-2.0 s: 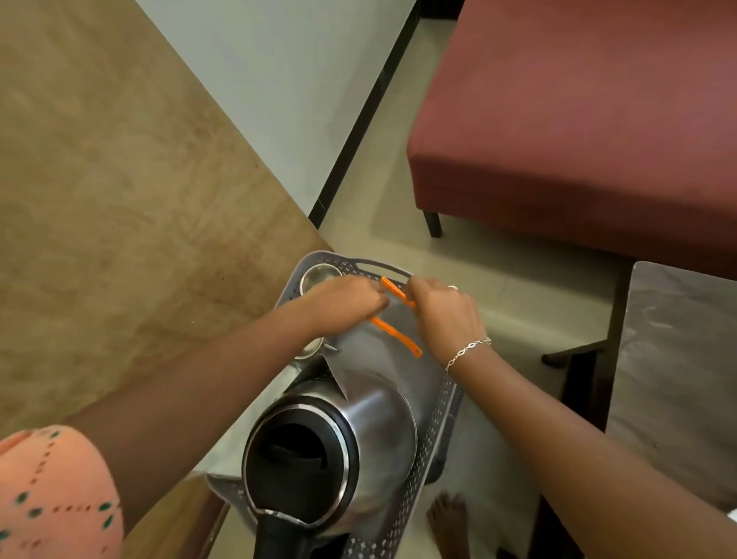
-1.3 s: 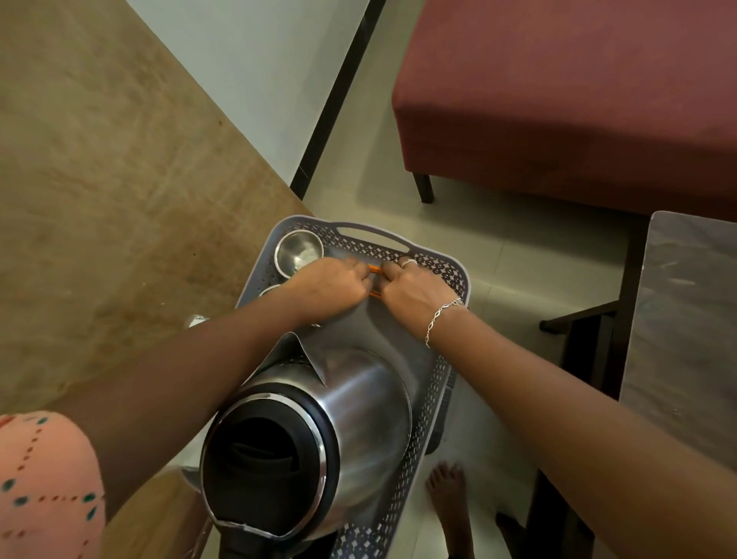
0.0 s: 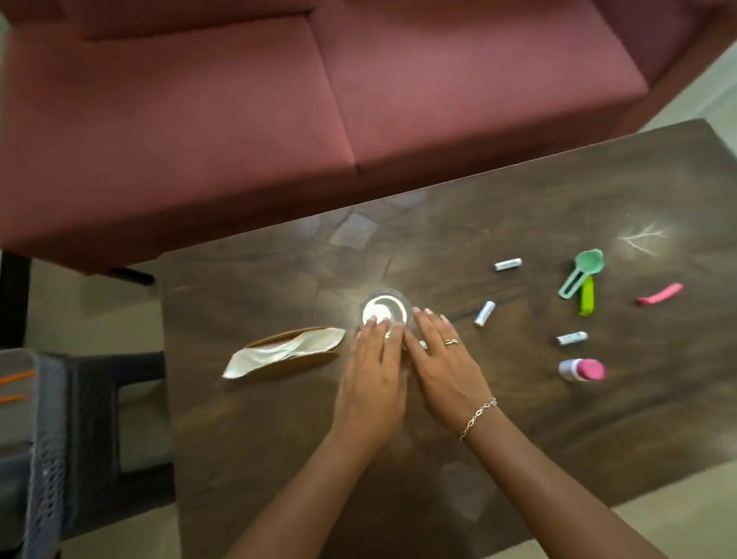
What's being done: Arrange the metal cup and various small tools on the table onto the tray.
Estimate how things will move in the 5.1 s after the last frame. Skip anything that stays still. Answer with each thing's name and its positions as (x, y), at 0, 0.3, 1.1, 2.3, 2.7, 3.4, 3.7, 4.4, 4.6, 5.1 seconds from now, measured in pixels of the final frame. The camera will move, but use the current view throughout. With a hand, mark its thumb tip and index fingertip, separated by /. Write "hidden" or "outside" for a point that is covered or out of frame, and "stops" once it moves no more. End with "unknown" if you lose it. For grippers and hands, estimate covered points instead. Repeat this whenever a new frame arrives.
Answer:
white battery: hidden hidden (404, 351) (73, 460) outside outside outside stops
white battery: (485, 312) (485, 312) (483, 332) (149, 400) outside outside outside outside stops
left hand: (405, 368)/(398, 331) (446, 370)/(450, 342) (433, 364)/(431, 369) (76, 460)/(68, 469) outside outside outside outside outside outside
right hand: (424, 355)/(414, 328) (484, 344)/(473, 318) (492, 330)/(491, 332) (180, 399)/(159, 383) (14, 422)/outside outside/(5, 406) (5, 411)/(9, 408) (3, 400)/outside (14, 401)/outside (154, 390)/(113, 351)

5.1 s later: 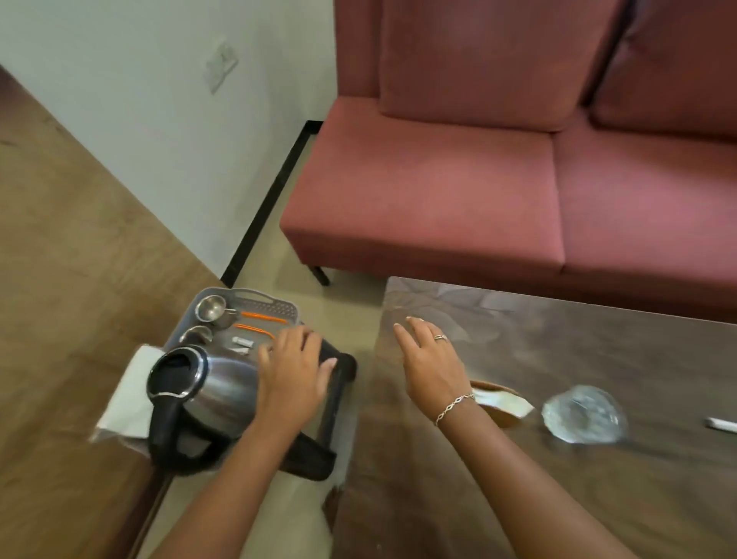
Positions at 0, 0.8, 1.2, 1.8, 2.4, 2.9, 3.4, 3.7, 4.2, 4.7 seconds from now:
white battery: (722, 425) (722, 425) (722, 425) (722, 425) (736, 429) outside (660, 473) (518, 491) (324, 492) (260, 410)
white battery: outside outside outside outside outside outside outside (685, 514) (460, 489) (357, 409)
left hand: (328, 368)/(315, 352) (589, 546)/(585, 492) (733, 527)/(708, 486) outside (723, 433)/(731, 423) (736, 457)/(733, 454) (652, 477)/(644, 471) (498, 492)/(494, 487) (309, 490)/(308, 488) (238, 402)/(243, 397)
right hand: (411, 381)/(402, 340) outside outside outside outside outside outside (685, 527)/(691, 523) (467, 497)/(473, 492) (366, 415)/(366, 413)

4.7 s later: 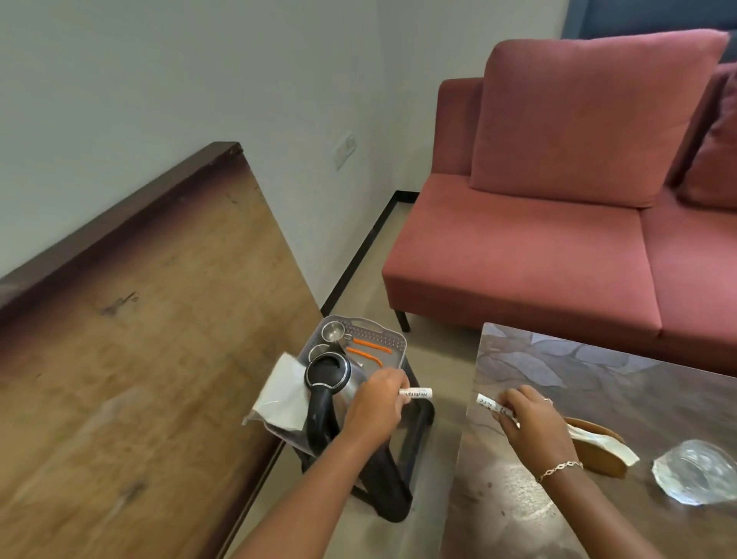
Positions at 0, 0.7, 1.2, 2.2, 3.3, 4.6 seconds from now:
white battery: (416, 393) (329, 333) (346, 356) (347, 357) hidden hidden
white battery: (491, 403) (373, 345) (360, 345) (354, 347) hidden hidden
left hand: (399, 385)/(401, 383) (320, 334)/(325, 332) (338, 347)/(344, 349) (350, 340)/(348, 343) (518, 424)/(491, 361) outside
right hand: (494, 413)/(495, 411) (381, 350)/(384, 350) (369, 349)/(370, 350) (384, 351)/(382, 345) (545, 421)/(566, 371) outside

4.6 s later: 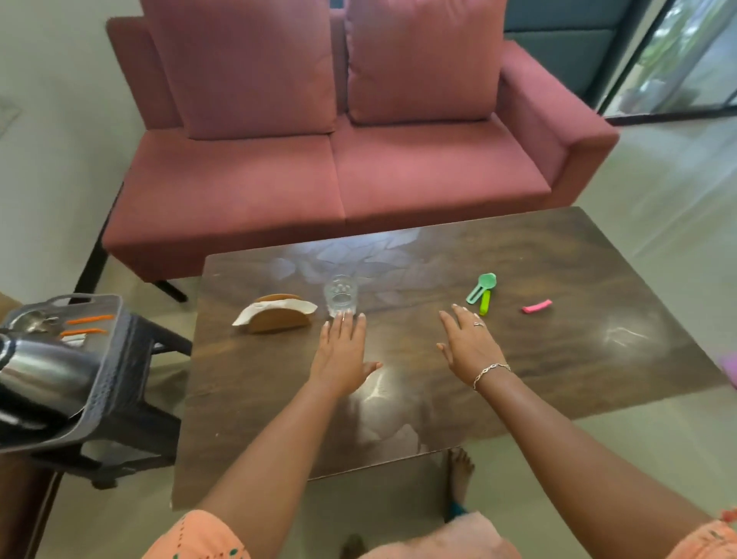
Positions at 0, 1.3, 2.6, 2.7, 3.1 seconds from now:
lime green bag clip: (485, 302) (486, 298) (377, 298) (333, 315) (201, 383)
pink bag clip: (537, 307) (548, 288) (453, 278) (410, 293) (258, 351)
left hand: (387, 352)/(365, 305) (491, 302)/(478, 302) (365, 311)/(358, 313) (327, 325)/(319, 326) (187, 393)/(181, 390)
right hand: (444, 340)/(448, 308) (560, 319)/(553, 306) (454, 298)/(455, 294) (421, 306)/(423, 302) (292, 352)/(294, 350)

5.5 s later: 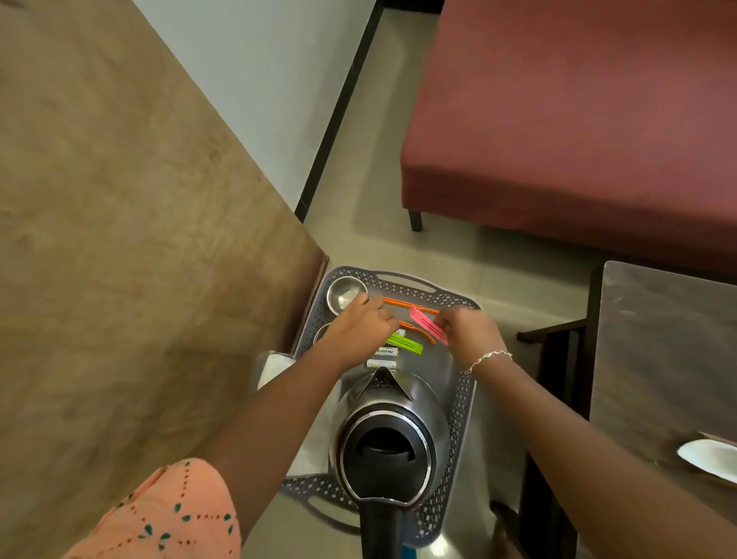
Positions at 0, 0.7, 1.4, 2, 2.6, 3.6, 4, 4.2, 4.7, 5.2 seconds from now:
lime green bag clip: (404, 343) (410, 336) (406, 350) (414, 365) (421, 337) (428, 366) stops
pink bag clip: (428, 325) (421, 311) (428, 333) (428, 365) (427, 375) stops
left hand: (362, 349)/(374, 343) (372, 337)/(381, 336) (369, 340)/(375, 344) (380, 372)/(388, 358) (418, 332)/(420, 315) (387, 315)/(388, 310) (580, 489)/(501, 382) outside/(611, 460) outside outside
right hand: (451, 331)/(437, 327) (438, 325)/(431, 313) (450, 327)/(445, 326) (438, 348)/(432, 350) (439, 333)/(436, 326) (508, 353)/(497, 329) (695, 503)/(727, 435) outside outside outside

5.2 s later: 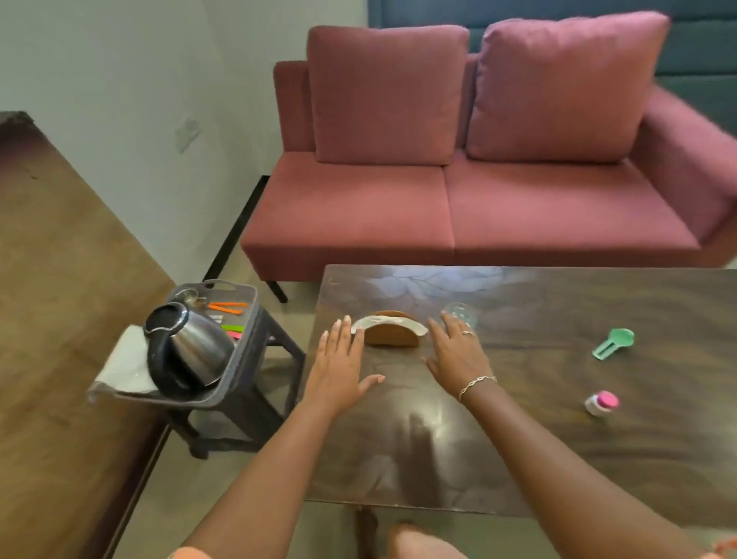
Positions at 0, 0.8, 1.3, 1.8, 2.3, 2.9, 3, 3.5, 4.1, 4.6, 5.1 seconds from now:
small white bottle with pink cap: (601, 403) (601, 403) (607, 406) (599, 419) (580, 402) (489, 367) (454, 370) (312, 388) (260, 336) (218, 282) (209, 295)
mint green measuring scoop: (615, 341) (615, 341) (615, 341) (611, 345) (607, 340) (590, 345) (563, 347) (401, 359) (337, 336) (315, 318) (241, 297)
left hand: (384, 367)/(357, 317) (596, 385)/(578, 347) (619, 398)/(619, 378) (591, 415)/(598, 414) (575, 420)/(586, 401) (486, 367)/(483, 351) (455, 370)/(452, 355) (295, 392)/(296, 375) (240, 331)/(245, 318) (204, 275)/(205, 267) (195, 282)/(200, 277)
right hand: (422, 351)/(430, 312) (658, 392)/(662, 373) (627, 356)/(637, 359) (589, 347)/(601, 359) (587, 357)/(598, 359) (585, 366)/(593, 364) (565, 367)/(572, 366) (421, 369)/(419, 362) (359, 343)/(353, 332) (337, 322)/(334, 310) (260, 299)/(257, 288)

